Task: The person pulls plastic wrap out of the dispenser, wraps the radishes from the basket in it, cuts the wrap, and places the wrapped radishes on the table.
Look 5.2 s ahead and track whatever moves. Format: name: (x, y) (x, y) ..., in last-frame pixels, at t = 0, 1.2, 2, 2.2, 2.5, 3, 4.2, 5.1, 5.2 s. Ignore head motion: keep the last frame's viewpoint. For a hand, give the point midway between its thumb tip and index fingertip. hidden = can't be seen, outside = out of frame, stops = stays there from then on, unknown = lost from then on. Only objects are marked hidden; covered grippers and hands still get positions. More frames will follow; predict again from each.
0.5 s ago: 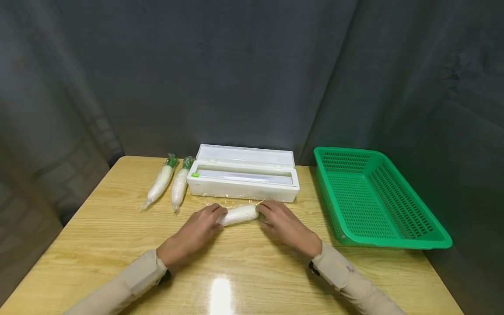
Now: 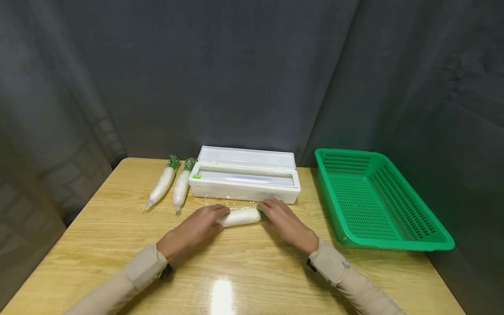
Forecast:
white radish in plastic wrap: (240, 216) (242, 224) (244, 219) (245, 218) (246, 217) (247, 215) (249, 217) stops
left hand: (227, 223) (229, 227) (230, 214) (231, 215) (230, 220) (232, 215) (235, 214) stops
right hand: (262, 218) (269, 234) (268, 229) (267, 229) (267, 228) (270, 223) (274, 227) (273, 215) (275, 216)

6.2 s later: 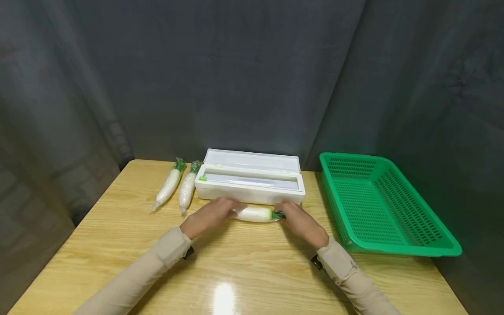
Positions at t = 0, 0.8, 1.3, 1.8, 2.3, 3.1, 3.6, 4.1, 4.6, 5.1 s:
left hand: (244, 212) (242, 214) (226, 216) (223, 219) (234, 214) (228, 211) (230, 211) (233, 211) (245, 212) (246, 214)

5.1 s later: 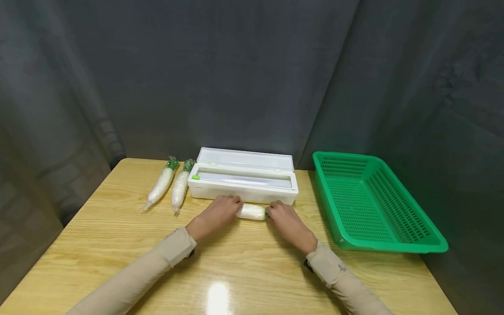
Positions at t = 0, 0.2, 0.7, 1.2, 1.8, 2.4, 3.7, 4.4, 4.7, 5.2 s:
white radish in plastic wrap: (250, 212) (250, 212) (250, 213) (251, 213) (251, 214) (251, 215) (234, 197) (222, 195) (221, 201) (212, 185)
left hand: (240, 213) (240, 215) (241, 217) (240, 218) (244, 215) (243, 213) (223, 199) (212, 194) (214, 197) (205, 190)
right hand: (271, 220) (271, 220) (271, 221) (270, 217) (277, 198) (284, 189) (287, 192) stops

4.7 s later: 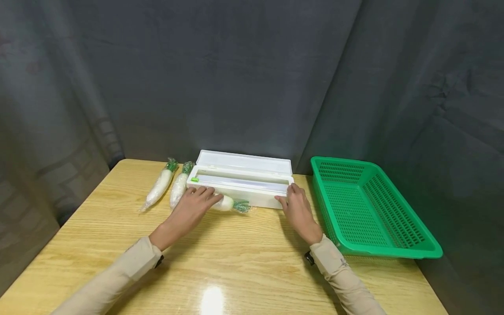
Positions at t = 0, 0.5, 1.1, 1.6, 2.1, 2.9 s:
white radish in plastic wrap: (220, 203) (211, 188) (190, 175) (168, 169) (152, 168) (144, 177)
left hand: (213, 199) (204, 192) (184, 179) (163, 173) (149, 171) (137, 183)

